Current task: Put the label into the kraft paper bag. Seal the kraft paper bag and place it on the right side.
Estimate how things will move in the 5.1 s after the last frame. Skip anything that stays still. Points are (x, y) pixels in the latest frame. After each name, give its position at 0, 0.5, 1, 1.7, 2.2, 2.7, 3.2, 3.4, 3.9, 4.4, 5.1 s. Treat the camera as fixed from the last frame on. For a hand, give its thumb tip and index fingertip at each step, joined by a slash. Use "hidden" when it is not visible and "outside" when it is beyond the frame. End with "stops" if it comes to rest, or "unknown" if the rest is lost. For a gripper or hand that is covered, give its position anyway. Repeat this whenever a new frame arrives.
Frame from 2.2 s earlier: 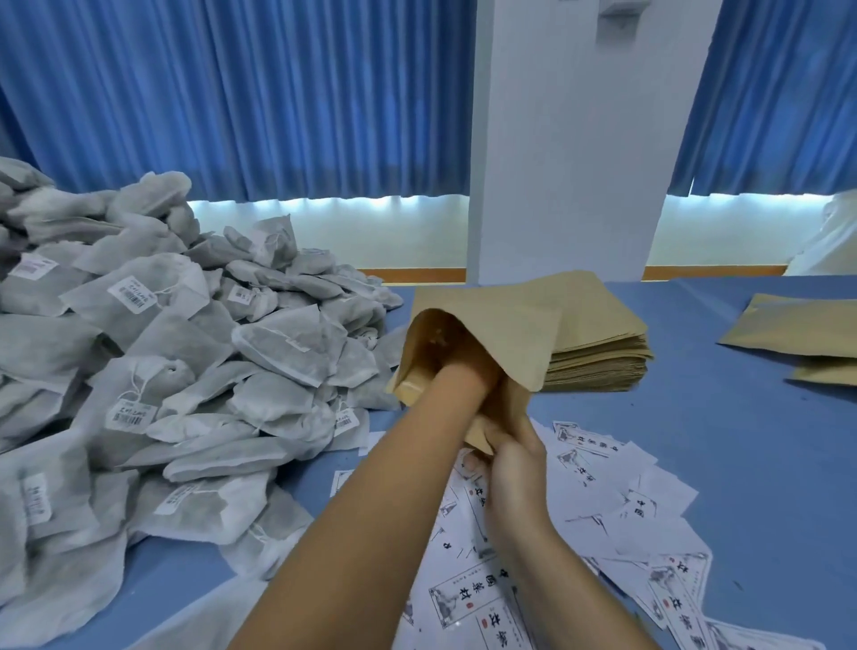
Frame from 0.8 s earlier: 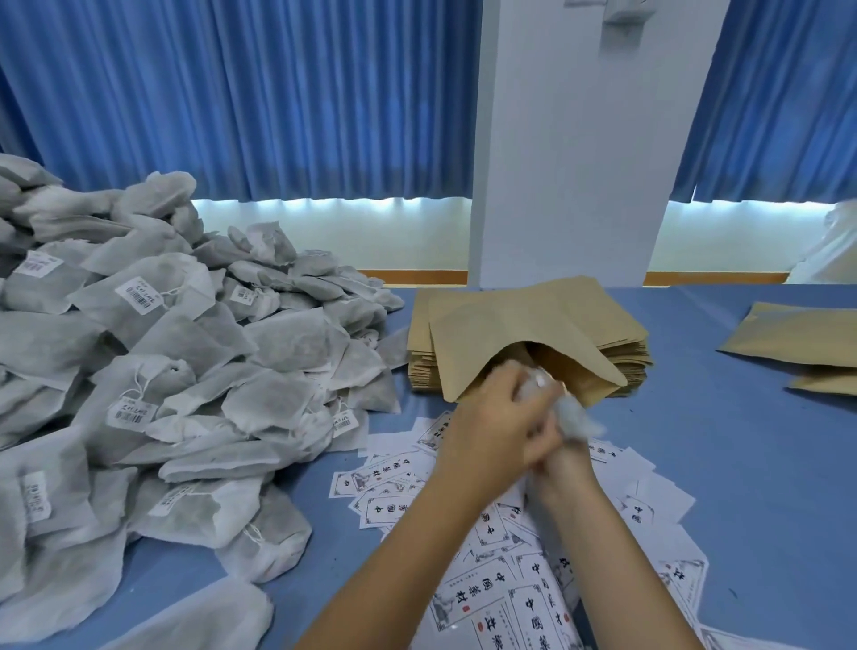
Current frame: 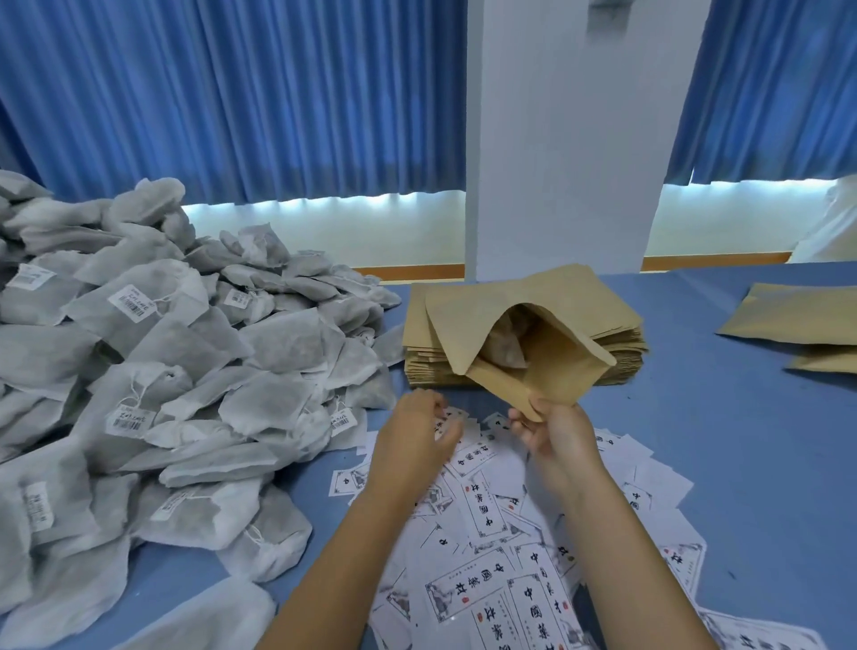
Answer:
kraft paper bag: (513, 338) (514, 338) (514, 339) (498, 337) (500, 336) (494, 334) (498, 340) (493, 346) (486, 348) stops
white printed label: (450, 423) (464, 450) (479, 401) (498, 375) (509, 360) hidden hidden hidden hidden hidden hidden
left hand: (458, 413)/(449, 406) (479, 449)/(461, 433) (467, 405)/(463, 432) (489, 356)/(493, 350) (504, 387)/(499, 404) (488, 380)/(494, 374) (478, 393)/(498, 364) (496, 426)/(502, 430) (458, 403)/(457, 404) (448, 404)/(444, 407) (447, 401)/(443, 405)
right hand: (525, 398)/(519, 389) (525, 399)/(520, 392) (525, 397)/(520, 386) (509, 408)/(506, 382) (510, 412)/(503, 395) (502, 427)/(500, 414) (479, 408)/(471, 402) (521, 370)/(489, 375) (539, 386)/(534, 388) (568, 389)/(566, 405) (540, 397)/(549, 408)

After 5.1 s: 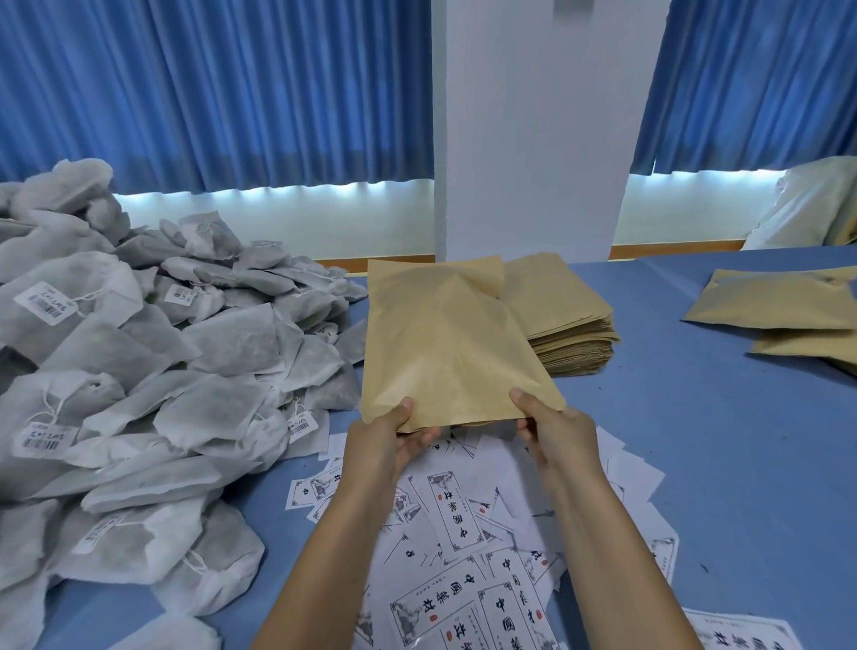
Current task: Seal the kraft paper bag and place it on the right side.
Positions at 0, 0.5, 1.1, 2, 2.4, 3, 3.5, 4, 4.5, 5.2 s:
kraft paper bag: (449, 346) (446, 345) (456, 350) (457, 349) (459, 349) (465, 348) (470, 350) (473, 350) (464, 348) (469, 342)
left hand: (412, 401)/(409, 404) (413, 402)/(409, 402) (425, 405)/(422, 409) (426, 403)/(421, 406) (427, 404)/(421, 405) (436, 406)/(436, 415) (442, 414)/(446, 429) (434, 409)/(435, 425) (424, 404)/(425, 419) (437, 389)/(428, 371)
right hand: (511, 392)/(520, 404) (486, 396)/(494, 396) (474, 405)/(484, 396) (478, 401)/(485, 393) (468, 403)/(475, 393) (464, 407)/(474, 399) (448, 417)/(455, 410) (466, 412)/(474, 396) (490, 401)/(494, 394) (523, 388)/(510, 390)

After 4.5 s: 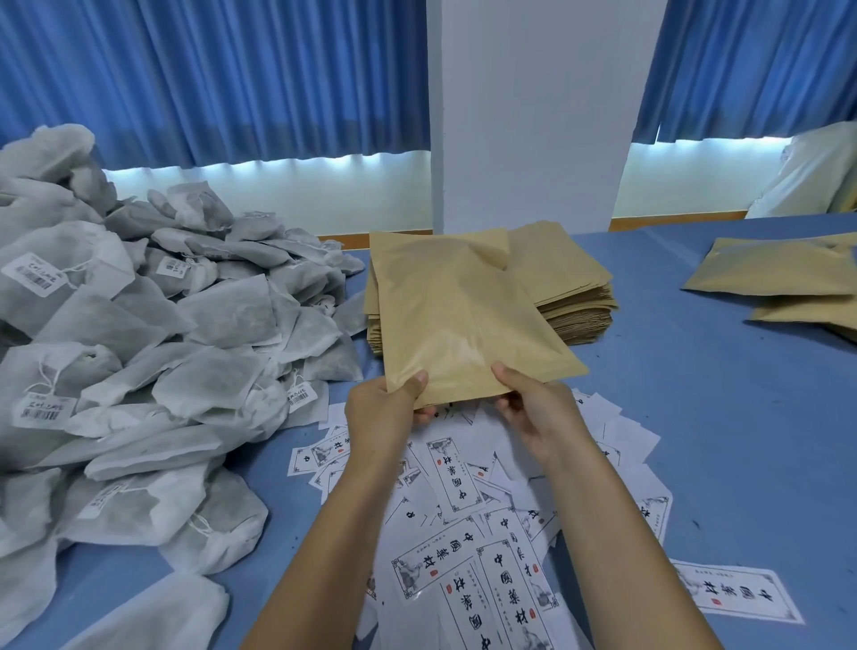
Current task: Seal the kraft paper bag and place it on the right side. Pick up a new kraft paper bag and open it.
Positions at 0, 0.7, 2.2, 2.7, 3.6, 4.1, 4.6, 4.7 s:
kraft paper bag: (462, 320) (470, 313) (823, 249) stops
kraft paper bag: hidden (557, 251) (470, 270) (453, 303) (430, 310) (420, 304) (419, 290) (430, 300)
left hand: (422, 372)/(423, 387) (435, 358)/(425, 340) (546, 314)/(556, 300) (461, 381)/(467, 370) (440, 374)/(442, 386) (425, 408)/(437, 396) (414, 363)/(421, 367) (433, 381)/(428, 337)
right hand: (488, 369)/(492, 362) (521, 355)/(508, 357) (629, 324)/(607, 325) (456, 360)/(435, 364) (454, 377)/(457, 373) (442, 385)/(441, 395) (437, 387)/(417, 381) (443, 389)/(431, 379)

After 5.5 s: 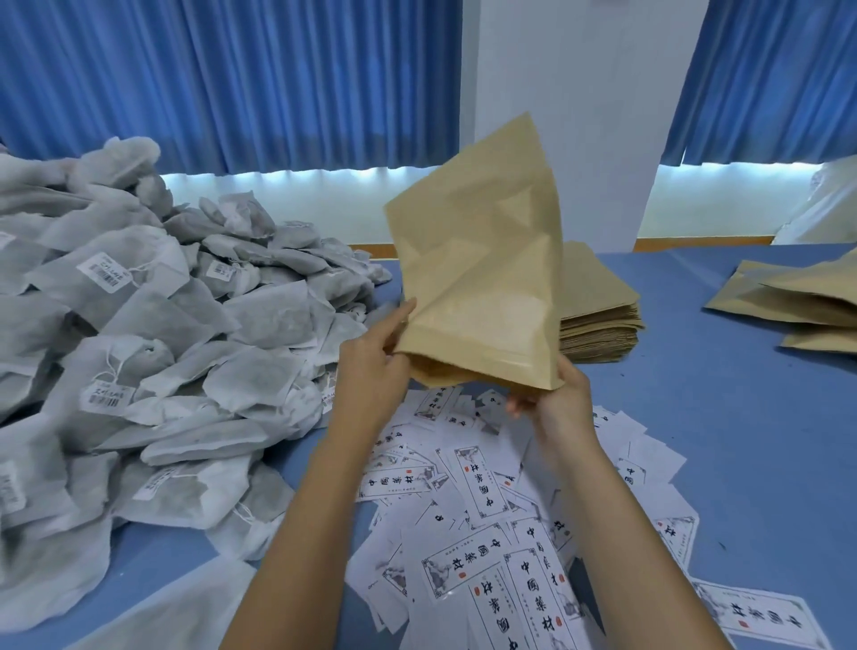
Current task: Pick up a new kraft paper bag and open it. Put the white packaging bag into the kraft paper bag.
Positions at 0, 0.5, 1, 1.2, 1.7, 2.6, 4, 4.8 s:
kraft paper bag: (482, 261) (528, 303) (535, 310) (546, 312) (529, 313) (431, 317) (511, 322) (512, 322)
white fabric sachet: (341, 338) (343, 341) (383, 362) (447, 365) (538, 383) hidden hidden hidden
white fabric sachet: (327, 401) (327, 401) (327, 401) (327, 401) (327, 401) (327, 401) (333, 372) (408, 371)
left hand: (402, 349)/(414, 299) (391, 374)/(379, 352) (404, 386)/(402, 345) (439, 393)/(456, 346) (513, 435)/(558, 392) (460, 353)/(447, 335) (355, 403)/(344, 376) (413, 392)/(410, 372)
right hand: (528, 371)/(512, 349) (542, 363)/(527, 352) (546, 366)/(530, 354) (557, 371)/(544, 357) (539, 360)/(540, 367) (480, 393)/(477, 343) (531, 370)/(534, 349) (528, 376)/(529, 354)

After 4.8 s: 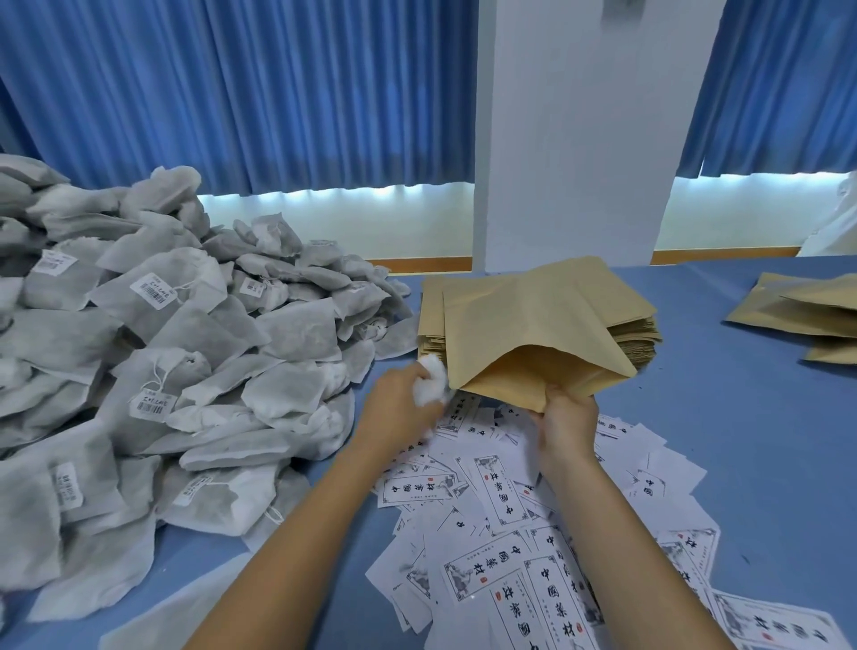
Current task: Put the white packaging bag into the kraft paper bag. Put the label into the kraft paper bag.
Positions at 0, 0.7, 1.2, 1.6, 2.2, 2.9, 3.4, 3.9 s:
kraft paper bag: (529, 335) (502, 325) (474, 330) (441, 334) (493, 335) (464, 341) (505, 336) (507, 326)
white fabric sachet: (285, 389) (285, 389) (285, 389) (285, 389) (288, 389) (418, 358) (514, 335) (512, 331)
white printed label: (497, 490) (497, 490) (497, 490) (497, 490) (497, 490) (497, 490) (498, 496) (549, 401)
left hand: (433, 403)/(431, 383) (513, 347)/(497, 343) (493, 353)/(487, 364) (364, 328)/(381, 365) (342, 399)/(323, 368) (467, 341)/(455, 325) (510, 509)/(502, 453) (535, 384)/(551, 387)
right hand: (546, 388)/(546, 366) (528, 386)/(516, 380) (512, 387)/(502, 384) (488, 399)/(487, 341) (518, 380)/(519, 360) (493, 395)/(485, 373) (535, 380)/(538, 365) (537, 384)/(522, 380)

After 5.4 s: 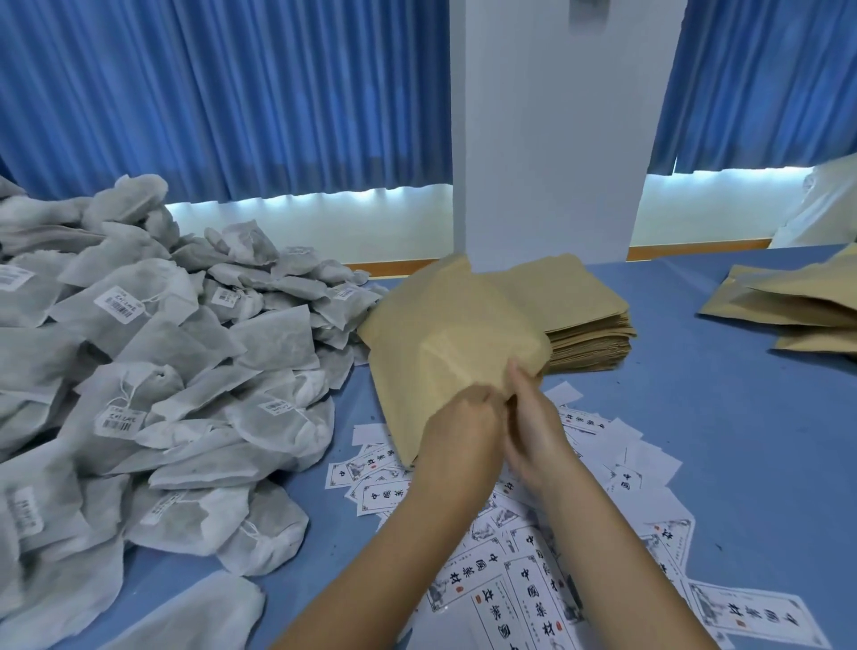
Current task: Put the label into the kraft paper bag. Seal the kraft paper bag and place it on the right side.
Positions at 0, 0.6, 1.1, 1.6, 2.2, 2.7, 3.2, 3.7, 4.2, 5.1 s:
kraft paper bag: (449, 351) (483, 346) (452, 342) (456, 344) (463, 344) (469, 344) (469, 345) (458, 345) (463, 345) (474, 347)
left hand: (493, 408)/(502, 401) (449, 372)/(463, 377) (414, 383)/(420, 374) (418, 383)/(422, 374) (430, 381)/(438, 375) (451, 394)/(447, 383) (447, 394)/(440, 382) (435, 392)/(431, 384) (443, 393)/(438, 383) (453, 397)/(448, 387)
right hand: (506, 359)/(480, 366) (531, 378)/(513, 375) (528, 380)/(528, 406) (521, 383)/(520, 399) (520, 379)/(518, 397) (510, 377)/(506, 388) (518, 380)/(520, 386) (514, 377)/(512, 391) (505, 384)/(511, 388) (486, 397)/(493, 394)

